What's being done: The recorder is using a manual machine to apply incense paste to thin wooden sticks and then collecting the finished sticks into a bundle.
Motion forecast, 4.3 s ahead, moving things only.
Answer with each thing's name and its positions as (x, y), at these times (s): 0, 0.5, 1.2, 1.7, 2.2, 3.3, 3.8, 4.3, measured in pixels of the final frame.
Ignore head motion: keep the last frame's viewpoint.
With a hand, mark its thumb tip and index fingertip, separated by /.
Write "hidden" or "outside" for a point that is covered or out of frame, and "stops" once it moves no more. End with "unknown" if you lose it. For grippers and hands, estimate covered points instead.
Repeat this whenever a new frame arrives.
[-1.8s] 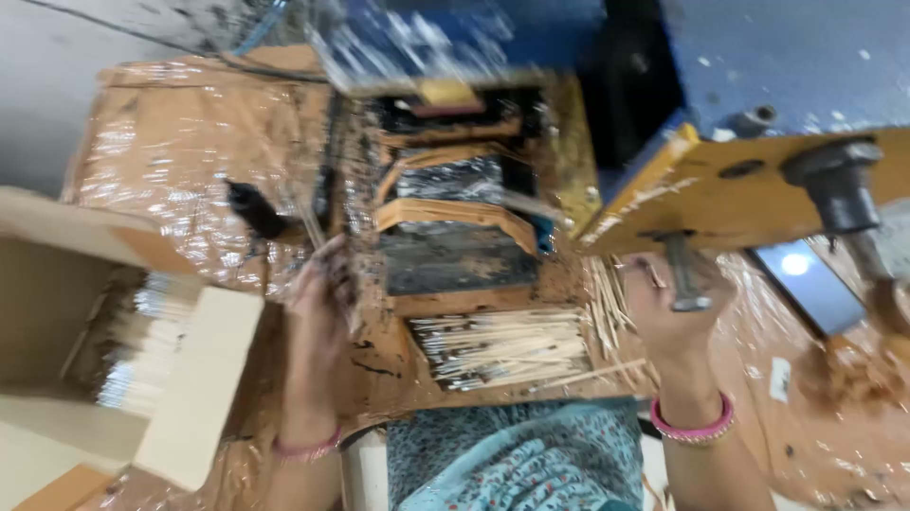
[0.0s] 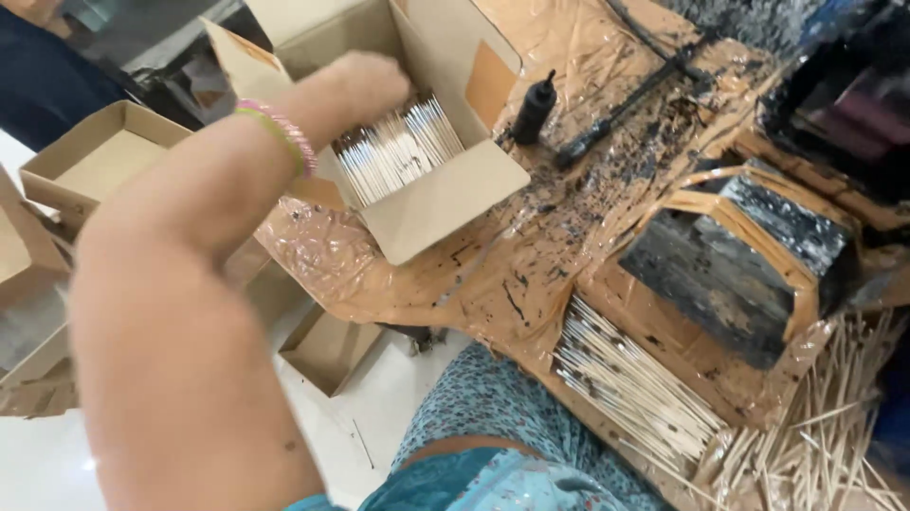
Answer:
bundle of thin wooden sticks: hidden (406, 153) (245, 102) (576, 303) (521, 303) (695, 119) (715, 127) (572, 182)
left hand: (379, 103)/(378, 105) (387, 144)/(391, 142) (286, 131)/(266, 116) (499, 317)/(517, 279) (511, 331)/(522, 297) (707, 190)/(720, 174) (710, 201)/(721, 190) (588, 248)/(594, 228)

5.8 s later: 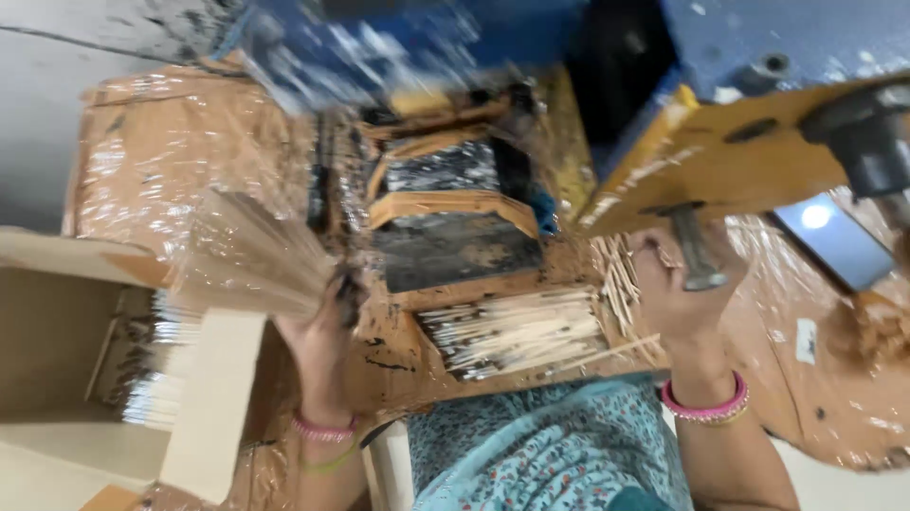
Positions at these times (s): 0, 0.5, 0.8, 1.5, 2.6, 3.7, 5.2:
bundle of thin wooden sticks: (263, 263) (348, 266) (270, 154) (288, 210) (290, 140) (292, 202) (320, 219)
thin wooden stick: hidden (492, 287) (418, 188) (515, 190) hidden hidden hidden
left hand: (337, 284)/(315, 264) (388, 312)/(392, 292) (339, 191)/(336, 175) (348, 245)/(325, 220) (360, 185)/(363, 166) (347, 256)/(345, 234) (373, 272)/(374, 247)
right hand: (633, 236)/(632, 227) (552, 283)/(541, 263) (502, 204)/(472, 187) (610, 220)/(606, 209) (538, 199)/(514, 174) (529, 249)/(518, 228) (543, 266)/(528, 248)

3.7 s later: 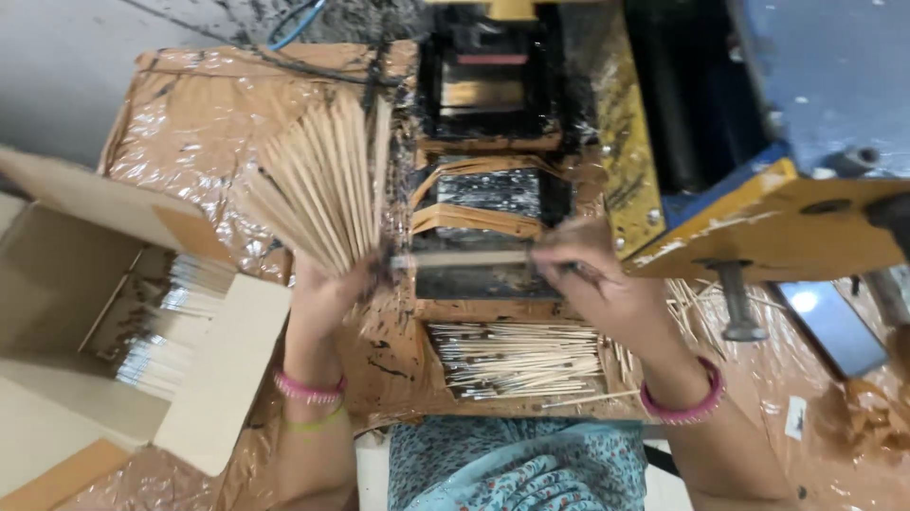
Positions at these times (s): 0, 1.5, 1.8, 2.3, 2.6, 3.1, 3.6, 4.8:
bundle of thin wooden sticks: (327, 192) (349, 212) (326, 137) (331, 201) (300, 320) (288, 182) (332, 123) (305, 114)
thin wooden stick: hidden (478, 273) (455, 192) (483, 200) hidden hidden hidden hidden
left hand: (371, 252)/(373, 230) (391, 272)/(395, 247) (380, 194)/(378, 164) (383, 230)/(387, 220) (351, 340)/(346, 324) (349, 229)/(350, 220) (388, 177)/(395, 170) (377, 163)/(385, 160)
right hand: (551, 272)/(545, 250) (562, 290)/(550, 270) (542, 196)/(521, 181) (565, 223)/(549, 203) (685, 298)/(704, 284) (526, 254)/(514, 232) (556, 217)/(538, 192) (551, 193)/(517, 169)

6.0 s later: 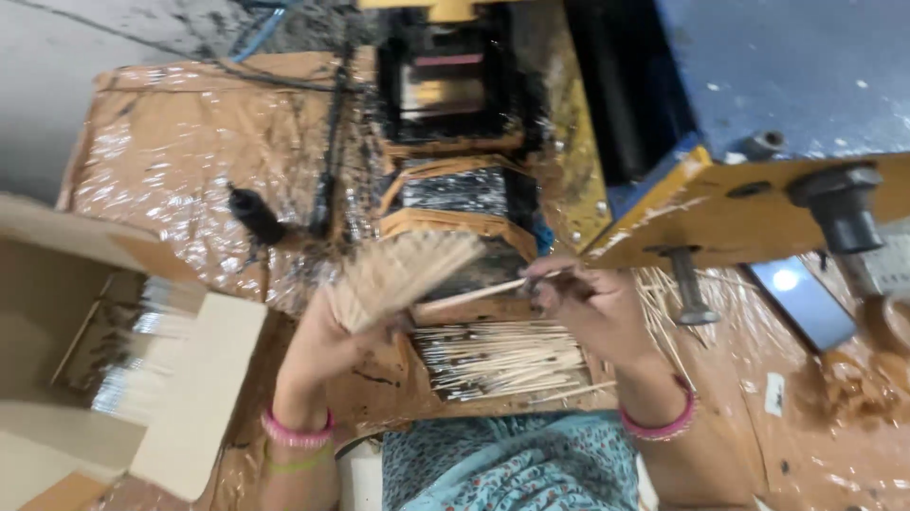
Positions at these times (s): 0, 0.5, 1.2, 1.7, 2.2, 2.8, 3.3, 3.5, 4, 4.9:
bundle of thin wooden sticks: (391, 281) (322, 148) (269, 300) (265, 193) (305, 148) (320, 291) (249, 153) (293, 140) (282, 194) (289, 139)
thin wooden stick: (481, 294) (404, 203) hidden hidden hidden hidden hidden hidden hidden hidden
thin wooden stick: hidden hidden hidden (425, 243) (390, 205) hidden hidden hidden hidden hidden
thin wooden stick: hidden hidden hidden hidden hidden (420, 274) (413, 202) (437, 191) (464, 214) hidden
left hand: (399, 337)/(403, 302) (372, 194)/(377, 183) (331, 322)/(334, 313) (332, 233)/(331, 228) (368, 194)/(367, 186) (366, 323)/(367, 309) (331, 205)/(338, 191) (362, 193)/(368, 177) (349, 238)/(347, 223) (353, 193)/(360, 175)
right hand: (543, 293)/(535, 275) (539, 229)/(516, 201) (662, 287)/(672, 277) (506, 257)/(497, 237) (520, 235)/(515, 196) (622, 299)/(620, 295) (496, 221)/(475, 207) (521, 202)/(496, 183) (571, 245)/(564, 235) (516, 206)/(480, 186)

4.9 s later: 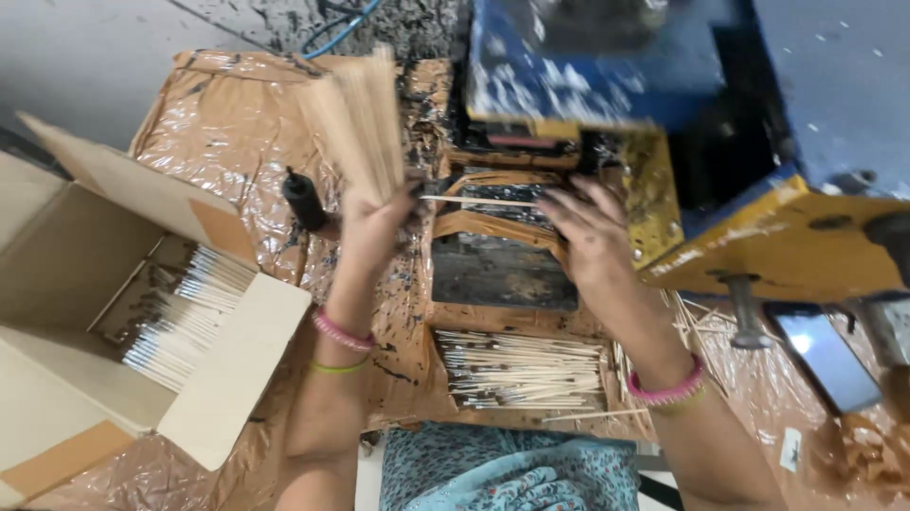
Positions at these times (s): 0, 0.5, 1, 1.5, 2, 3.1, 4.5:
bundle of thin wooden sticks: (361, 135) (371, 177) (365, 359) (357, 135) (359, 149) (373, 135) (347, 130)
thin wooden stick: (483, 202) (501, 211) hidden hidden hidden hidden hidden
thin wooden stick: hidden hidden (466, 322) (485, 199) (495, 200) hidden hidden
left hand: (412, 193)/(420, 177) (418, 226)/(427, 220) (404, 360)/(403, 352) (413, 184)/(421, 183) (416, 196)/(422, 184) (419, 191)/(429, 175) (398, 181)/(407, 170)
right hand: (569, 225)/(537, 201) (590, 234)/(573, 215) (582, 327)/(591, 290) (567, 213)/(544, 199) (578, 223)/(563, 212) (563, 226)/(537, 199) (546, 224)/(527, 196)

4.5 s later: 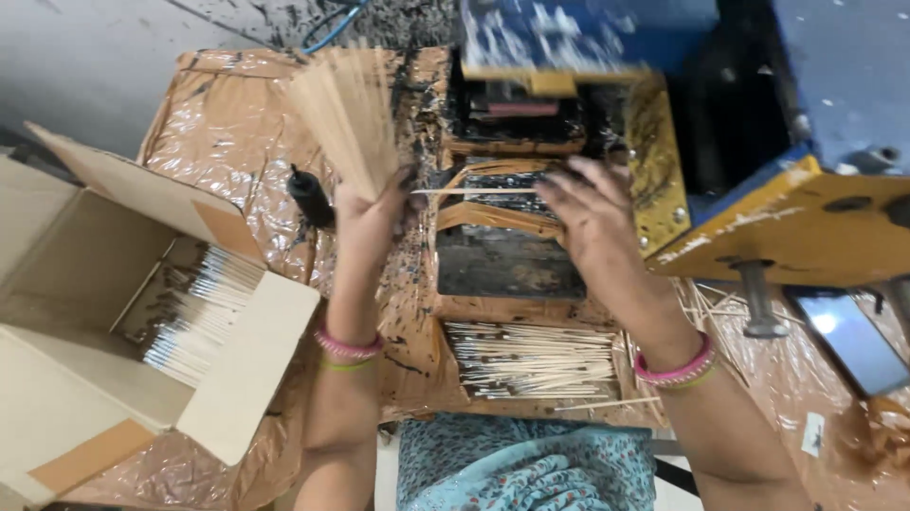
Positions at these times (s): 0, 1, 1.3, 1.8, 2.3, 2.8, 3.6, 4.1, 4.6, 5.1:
bundle of thin wooden sticks: (353, 131) (358, 285) (394, 244) (391, 135) (375, 264) (434, 269) (367, 141) (376, 279) (346, 138) (373, 143)
thin wooden stick: hidden hidden (510, 280) (463, 192) (576, 220) hidden hidden hidden hidden hidden
thin wooden stick: hidden hidden hidden hidden hidden (529, 295) (498, 188) hidden hidden hidden
thin wooden stick: hidden hidden hidden hidden hidden hidden hidden (482, 267) (478, 196) (495, 186)
left hand: (405, 180)/(413, 169) (393, 316)/(397, 303) (421, 287)/(425, 267) (437, 181)/(446, 169) (391, 282)/(391, 267) (433, 308)/(446, 292) (426, 186)/(432, 179) (415, 305)/(417, 291) (405, 187)/(414, 177) (422, 186)/(431, 183)
right hand: (556, 219)/(535, 191) (667, 304)/(698, 277) (597, 285)/(586, 269) (573, 231)/(579, 241) (655, 285)/(651, 270) (578, 305)/(574, 287) (580, 199)/(571, 186) (652, 332)/(662, 328) (549, 214)/(530, 194) (573, 205)/(560, 190)

